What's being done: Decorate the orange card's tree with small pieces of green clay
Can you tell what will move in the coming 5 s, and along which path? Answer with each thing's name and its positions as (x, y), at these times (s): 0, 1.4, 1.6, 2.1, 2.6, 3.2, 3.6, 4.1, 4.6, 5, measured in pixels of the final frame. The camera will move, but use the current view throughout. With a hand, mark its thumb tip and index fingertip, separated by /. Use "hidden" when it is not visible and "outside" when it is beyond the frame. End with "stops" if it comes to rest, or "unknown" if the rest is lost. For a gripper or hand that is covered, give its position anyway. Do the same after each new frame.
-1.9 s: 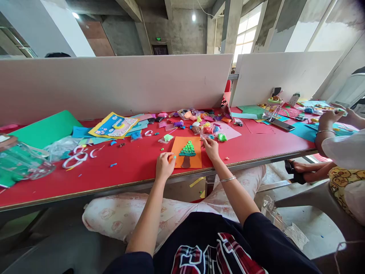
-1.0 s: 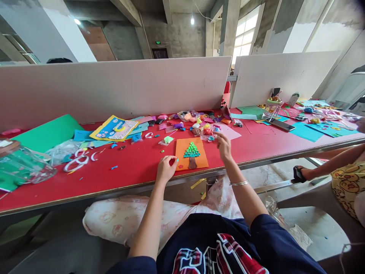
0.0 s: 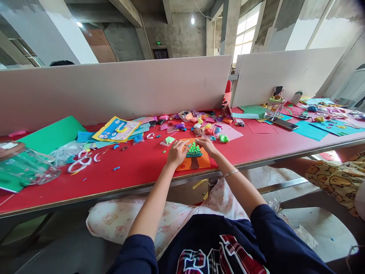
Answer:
left hand: (186, 145)/(188, 142) (187, 148)/(187, 153) (187, 148)/(186, 153) (187, 149)/(187, 153) (188, 148)/(188, 152) stops
right hand: (194, 137)/(197, 145) (189, 145)/(192, 152) (191, 144)/(192, 152) (189, 145)/(192, 152) (189, 145)/(193, 152) (190, 145)/(195, 151) (190, 144)/(195, 151) (190, 144)/(194, 150) (192, 144)/(196, 150) (193, 143)/(196, 149)

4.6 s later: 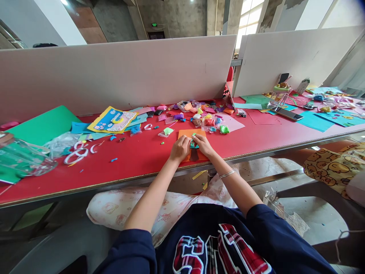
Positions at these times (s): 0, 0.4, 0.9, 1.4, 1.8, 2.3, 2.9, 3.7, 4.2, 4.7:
right hand: (191, 135)/(196, 141) (192, 134)/(196, 141) (193, 133)/(196, 141) (194, 133)/(199, 141) (194, 134)/(197, 141) (190, 138)/(194, 144) (191, 136)/(196, 143) (197, 133)/(199, 141) (200, 135)/(201, 141) (203, 144)/(205, 145)

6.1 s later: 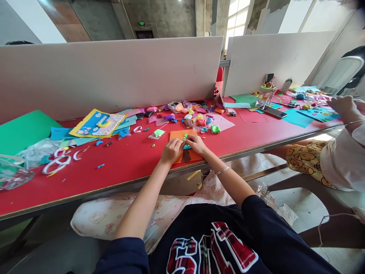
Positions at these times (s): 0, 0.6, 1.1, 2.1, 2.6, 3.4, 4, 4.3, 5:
left hand: (184, 143)/(182, 146) (184, 143)/(184, 143) (185, 144)/(183, 146) (184, 143)/(184, 145) (181, 141)/(181, 143) (171, 157)/(171, 157) (173, 159)/(175, 159) (167, 163)/(175, 158) (166, 172)/(172, 161)
right hand: (183, 140)/(188, 143) (186, 135)/(192, 140) (182, 138)/(188, 143) (187, 134)/(191, 141) (200, 128)/(198, 136) (197, 130)/(196, 137) (196, 131)/(194, 138) (195, 132)/(194, 139) (193, 134)/(193, 140)

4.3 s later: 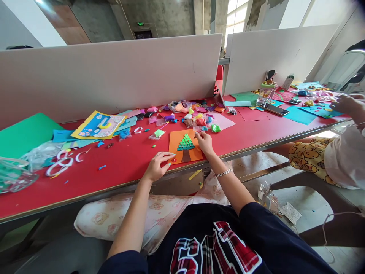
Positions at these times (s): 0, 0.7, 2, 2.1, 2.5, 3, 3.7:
left hand: (168, 163)/(175, 158) (167, 173)/(173, 162) (170, 175)/(175, 166) (170, 175)/(175, 164) (171, 157)/(163, 158) stops

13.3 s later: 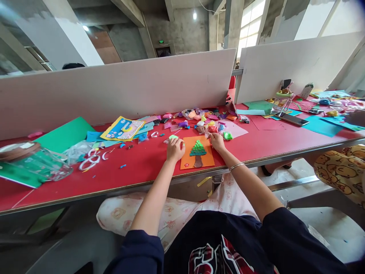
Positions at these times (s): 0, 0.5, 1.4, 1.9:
left hand: (182, 143)/(184, 143) (182, 145)/(184, 142) (188, 147)/(188, 142) (184, 145)/(184, 146)

